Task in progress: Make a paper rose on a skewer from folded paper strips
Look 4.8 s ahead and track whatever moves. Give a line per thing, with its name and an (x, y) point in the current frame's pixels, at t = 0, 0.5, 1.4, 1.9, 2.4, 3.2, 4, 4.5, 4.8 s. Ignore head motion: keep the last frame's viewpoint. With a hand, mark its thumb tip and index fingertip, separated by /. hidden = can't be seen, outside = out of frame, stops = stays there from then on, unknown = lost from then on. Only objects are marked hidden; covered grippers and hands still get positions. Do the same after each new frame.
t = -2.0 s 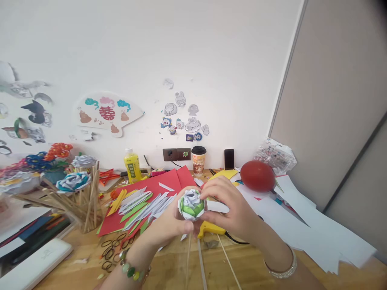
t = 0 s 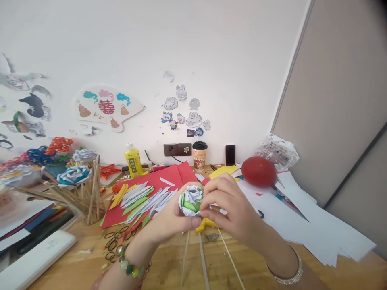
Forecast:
left hand: (203, 221)/(201, 197) (193, 225)/(202, 197) (199, 224)/(205, 196) (197, 225)/(206, 197) (196, 226)/(208, 196) (201, 227)/(209, 196) (201, 218)/(205, 206) (198, 219)/(204, 202) (199, 218)/(208, 198)
right hand: (202, 207)/(203, 212) (205, 208)/(205, 206) (205, 208)/(208, 211) (208, 207)/(208, 213) (207, 210)/(206, 214) (208, 213)/(210, 220) (212, 203)/(209, 211) (209, 209)/(207, 211) (212, 203)/(208, 212)

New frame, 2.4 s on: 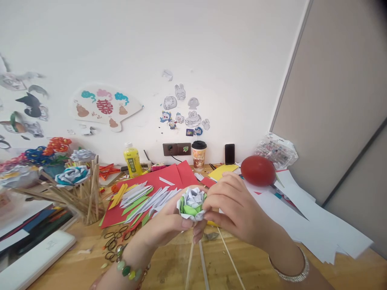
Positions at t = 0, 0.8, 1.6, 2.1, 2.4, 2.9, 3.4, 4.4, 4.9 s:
left hand: (195, 225)/(207, 195) (200, 226)/(208, 195) (200, 217)/(204, 205) (197, 218)/(203, 201) (198, 218)/(206, 198) (197, 220)/(207, 193) (194, 222)/(202, 191) (200, 221)/(204, 190) (203, 219)/(202, 185)
right hand: (206, 209)/(205, 213) (206, 212)/(209, 219) (211, 202)/(208, 210) (208, 208)/(205, 210) (211, 202)/(207, 211) (206, 205)/(208, 212) (201, 208)/(202, 203) (201, 208)/(204, 210) (207, 206)/(202, 215)

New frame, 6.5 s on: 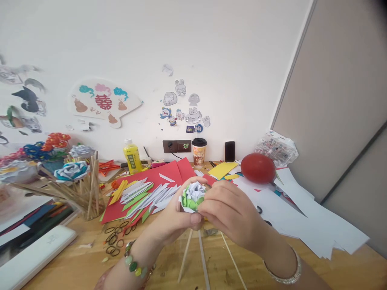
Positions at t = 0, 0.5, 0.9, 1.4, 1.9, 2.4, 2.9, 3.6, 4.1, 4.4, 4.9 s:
left hand: (202, 220)/(204, 183) (195, 219)/(203, 182) (199, 218)/(201, 182) (199, 213)/(199, 178) (201, 213)/(198, 177) (202, 216)/(200, 178) (201, 216)/(200, 177) (184, 220)/(201, 189) (188, 210)/(200, 181) (195, 207)/(202, 184) (197, 209)/(205, 189)
right hand: (206, 209)/(199, 214) (203, 209)/(204, 209) (210, 201)/(209, 211) (208, 203)/(203, 206) (205, 205)/(202, 208) (208, 206)/(201, 207) (202, 205)/(201, 209) (203, 208)/(202, 203) (199, 206)/(200, 204) (203, 203)/(204, 208) (210, 200)/(208, 212)

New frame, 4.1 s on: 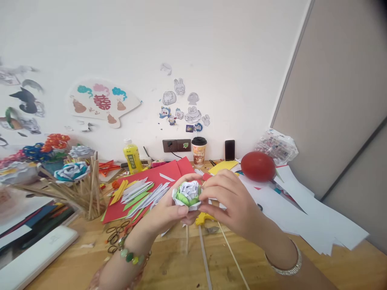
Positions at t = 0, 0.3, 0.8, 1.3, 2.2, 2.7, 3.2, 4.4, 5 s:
left hand: (188, 209)/(200, 179) (195, 205)/(202, 183) (197, 207)/(205, 187) (195, 204)/(206, 187) (194, 199)/(202, 191) (199, 199)/(200, 193) (199, 197)/(202, 192) (198, 202)/(202, 189) (186, 199)/(199, 182)
right hand: (199, 204)/(200, 203) (203, 201)/(204, 207) (210, 199)/(208, 210) (210, 199)/(204, 208) (208, 201)/(197, 201) (208, 203)/(199, 204) (206, 199)/(203, 201) (208, 202)/(201, 206) (206, 195)/(203, 195)

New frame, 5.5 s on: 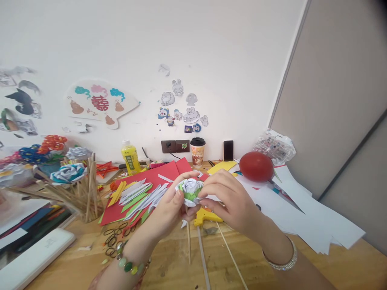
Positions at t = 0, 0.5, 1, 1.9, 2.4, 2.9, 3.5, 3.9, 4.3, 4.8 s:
left hand: (181, 189)/(199, 177) (184, 188)/(200, 177) (184, 190)/(201, 182) (185, 191)/(200, 179) (180, 185)/(200, 179) (178, 186)/(198, 178) (178, 188)/(198, 179) (175, 185)/(195, 186) (182, 176)/(194, 180) (183, 177)/(195, 182)
right hand: (202, 197)/(200, 201) (202, 200)/(200, 205) (205, 201)/(202, 212) (201, 207)/(196, 207) (202, 202)/(198, 204) (203, 201)/(196, 200) (200, 202)/(198, 207) (202, 199)/(200, 199) (197, 200)/(198, 202) (200, 200)/(197, 204)

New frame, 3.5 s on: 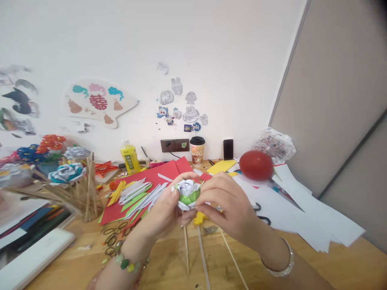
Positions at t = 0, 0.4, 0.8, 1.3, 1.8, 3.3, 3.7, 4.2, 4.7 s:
white and green paper rose on a skewer: (188, 194) (184, 197) (187, 192) (188, 193) (186, 193) (194, 190) stops
left hand: (177, 187)/(197, 179) (174, 185)/(195, 185) (181, 175)/(193, 179) (182, 177)/(194, 182) (181, 175)/(194, 181) (185, 180)/(192, 178) (190, 181)/(193, 179) (192, 179)/(193, 179) (194, 180)/(194, 178)
right hand: (199, 202)/(197, 207) (201, 199)/(199, 199) (196, 200)/(197, 202) (200, 200)/(196, 204) (201, 200)/(199, 202) (203, 193)/(203, 197) (205, 192)/(205, 198) (207, 187)/(207, 194) (204, 190)/(207, 198)

